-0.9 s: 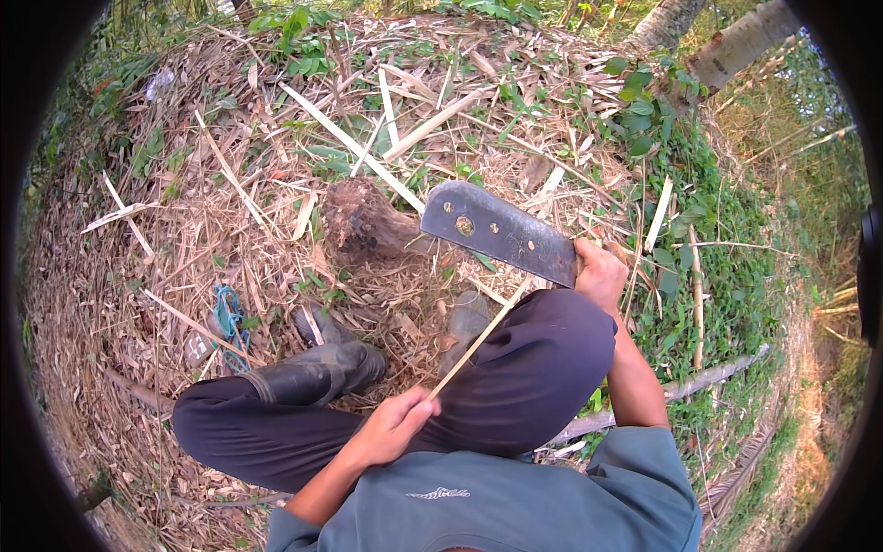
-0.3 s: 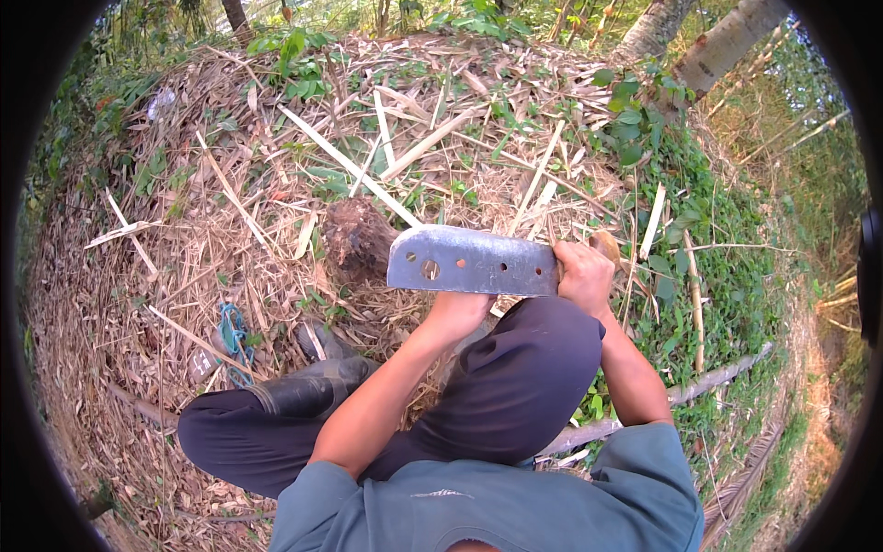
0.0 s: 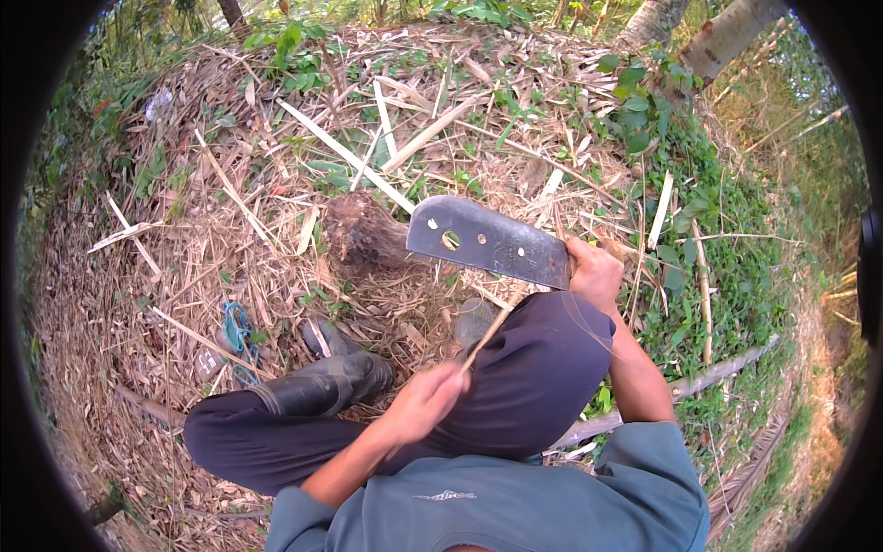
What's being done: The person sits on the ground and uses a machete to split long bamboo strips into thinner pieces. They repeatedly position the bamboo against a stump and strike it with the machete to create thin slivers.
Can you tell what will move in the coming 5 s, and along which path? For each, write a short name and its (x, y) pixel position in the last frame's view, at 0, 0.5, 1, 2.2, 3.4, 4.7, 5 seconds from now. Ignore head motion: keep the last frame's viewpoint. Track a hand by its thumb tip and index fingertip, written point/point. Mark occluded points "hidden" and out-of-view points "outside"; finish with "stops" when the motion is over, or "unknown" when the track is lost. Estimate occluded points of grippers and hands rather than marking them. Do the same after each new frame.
broad machete with holes: (497, 243) (479, 251) (486, 247) (464, 252) (464, 253) (468, 250) (481, 255)
thin bamboo strip: (486, 338) (490, 224) (466, 356) (440, 305) (504, 222) (454, 285) (481, 292)
left hand: (458, 380)/(462, 391) (475, 273)/(484, 289) (438, 393)/(435, 411) (436, 328)/(442, 339) (483, 273)/(481, 280) (446, 298)/(456, 316) (475, 300)/(477, 325)
right hand: (570, 254)/(569, 252) (559, 251)/(559, 248) (561, 257)/(563, 256) (544, 257)/(546, 255) (546, 252)/(548, 251) (546, 253)/(548, 251) (562, 252)/(560, 249)

